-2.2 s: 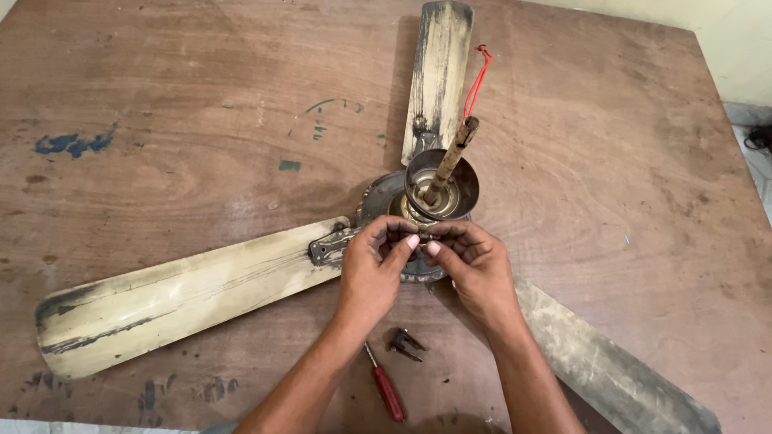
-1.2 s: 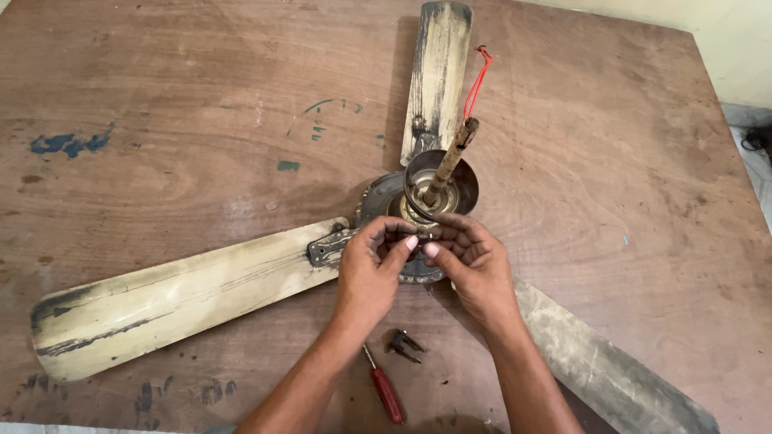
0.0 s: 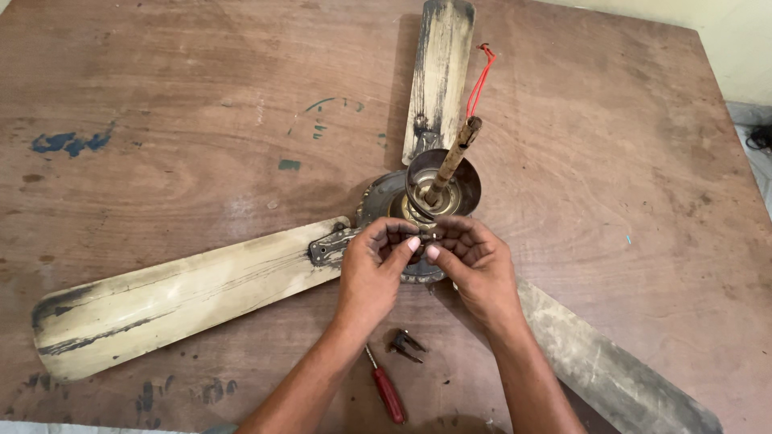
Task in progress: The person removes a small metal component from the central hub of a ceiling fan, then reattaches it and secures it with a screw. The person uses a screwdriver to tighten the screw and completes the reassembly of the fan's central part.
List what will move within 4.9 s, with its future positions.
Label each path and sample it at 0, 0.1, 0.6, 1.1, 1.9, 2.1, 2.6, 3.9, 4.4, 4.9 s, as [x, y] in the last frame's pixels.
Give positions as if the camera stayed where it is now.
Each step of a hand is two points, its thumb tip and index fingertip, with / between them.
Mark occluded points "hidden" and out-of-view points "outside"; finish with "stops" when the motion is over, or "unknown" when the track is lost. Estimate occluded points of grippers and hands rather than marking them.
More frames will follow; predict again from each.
right hand: [433, 249]/[436, 226] [435, 243]/[434, 227] [433, 246]/[432, 233] [438, 247]/[440, 224] [442, 239]/[436, 233] [444, 238]/[437, 236] [435, 247]/[427, 242] [424, 262]/[428, 254] [434, 252]/[435, 236] [440, 250]/[439, 240]

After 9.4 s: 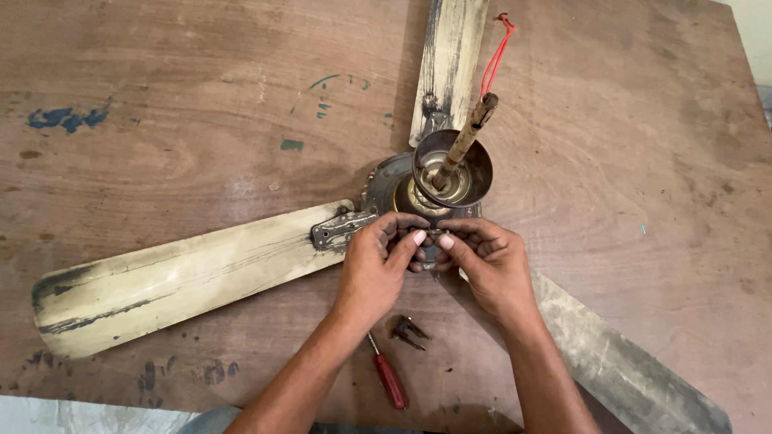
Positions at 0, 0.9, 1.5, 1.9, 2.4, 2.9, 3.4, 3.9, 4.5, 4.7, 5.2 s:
long metal bolt: [432, 233] [433, 231] [431, 226] [432, 230] [435, 229] [433, 230] [436, 243] [397, 215] [400, 221] [403, 226] [406, 224]
small metal nut: [444, 233] [446, 231] hidden hidden hidden hidden hidden [461, 222] hidden hidden hidden
left hand: [422, 233]/[428, 228] [423, 233]/[430, 227] [418, 226]/[427, 217] [421, 229]/[430, 218] [423, 236]/[425, 225] [422, 233]/[427, 224] [426, 235]/[430, 247] [379, 210]/[388, 200] [389, 210]/[395, 200] [391, 213]/[397, 204] [395, 213]/[398, 207]
right hand: [444, 239]/[441, 227] [447, 240]/[444, 224] [473, 233]/[449, 228] [443, 239]/[441, 227] [450, 237]/[446, 230] [438, 250]/[442, 216] [428, 256]/[430, 236] [469, 220]/[455, 220] [439, 297]/[428, 286] [435, 314]/[426, 303] [430, 320]/[435, 312]

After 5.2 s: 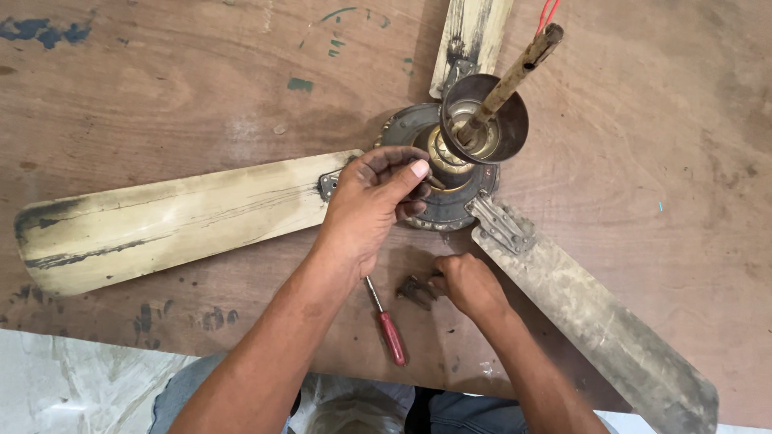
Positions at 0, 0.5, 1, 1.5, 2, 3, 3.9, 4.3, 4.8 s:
dark metal shackle bracket with rubber roller: [415, 291] [415, 291] [415, 291] [415, 291] [429, 238] [489, 187] [487, 187] [480, 189] [482, 190]
long metal bolt: [432, 180] [430, 182] [430, 183] [428, 182] [415, 182] [438, 201] [438, 177] [455, 197] [455, 201]
left hand: [421, 166]/[424, 160] [422, 167]/[427, 158] [421, 167]/[426, 159] [419, 165]/[427, 156] [405, 161]/[412, 157] [465, 224]/[446, 196] [425, 175]/[425, 158] [447, 193]/[452, 173] [450, 207]/[446, 188]
right hand: [435, 284]/[441, 277] [448, 268]/[440, 260] [441, 280]/[440, 269] [423, 280]/[429, 258] [432, 246]/[423, 214] [504, 196]/[504, 163] [500, 190]/[506, 162] [491, 191]/[496, 164] [494, 193]/[502, 165]

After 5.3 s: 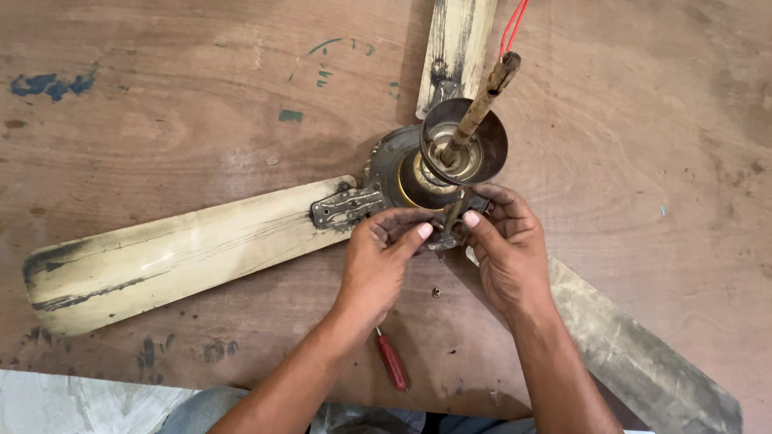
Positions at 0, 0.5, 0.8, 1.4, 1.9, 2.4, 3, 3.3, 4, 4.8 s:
dark metal shackle bracket with rubber roller: [462, 212] [453, 214] [454, 214] [456, 212] [511, 212] [601, 85] [513, 78] [498, 87] stops
long metal bolt: [435, 224] [432, 232] [438, 234] [411, 223] [388, 230] [399, 136] [448, 99] [456, 99] [456, 110] [462, 119]
left hand: [430, 227]/[434, 213] [441, 243]/[427, 219] [429, 230]/[422, 219] [399, 211]/[400, 203] [381, 221]/[383, 202] [389, 125]/[384, 111] [429, 86]/[429, 76] [439, 84]/[439, 74] [437, 94]/[433, 85] [454, 102]/[456, 81]
right hand: [470, 215]/[477, 188] [459, 220]/[470, 188] [461, 221]/[466, 187] [460, 224]/[465, 189] [526, 220]/[523, 201] [606, 115]/[634, 60] [512, 90]/[519, 50] [498, 102]/[507, 63] stops

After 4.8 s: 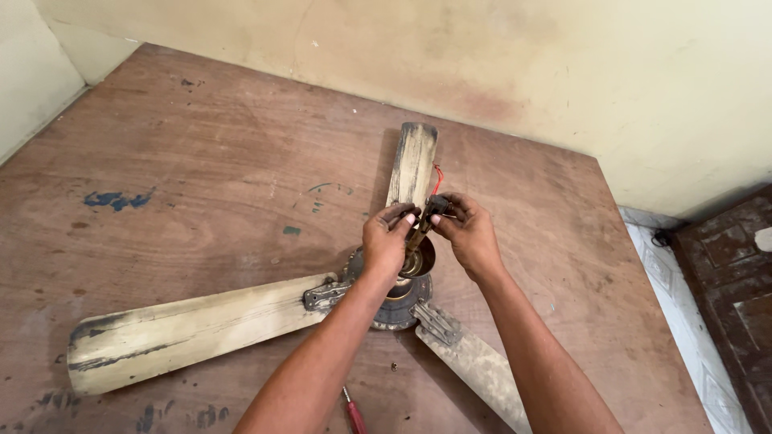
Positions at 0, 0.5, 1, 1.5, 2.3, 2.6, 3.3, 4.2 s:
left hand: [411, 216]/[412, 205] [412, 214]/[415, 205] [416, 217]/[419, 206] [439, 229]/[416, 203] [438, 226]/[415, 197] [432, 230]/[422, 216] [430, 229]/[412, 223] [432, 232]/[413, 226]
right hand: [434, 218]/[438, 197] [434, 218]/[438, 200] [434, 218]/[435, 199] [431, 219]/[433, 200] [431, 222]/[432, 201] [432, 222]/[434, 203] [458, 243]/[460, 232] [404, 382]/[398, 378]

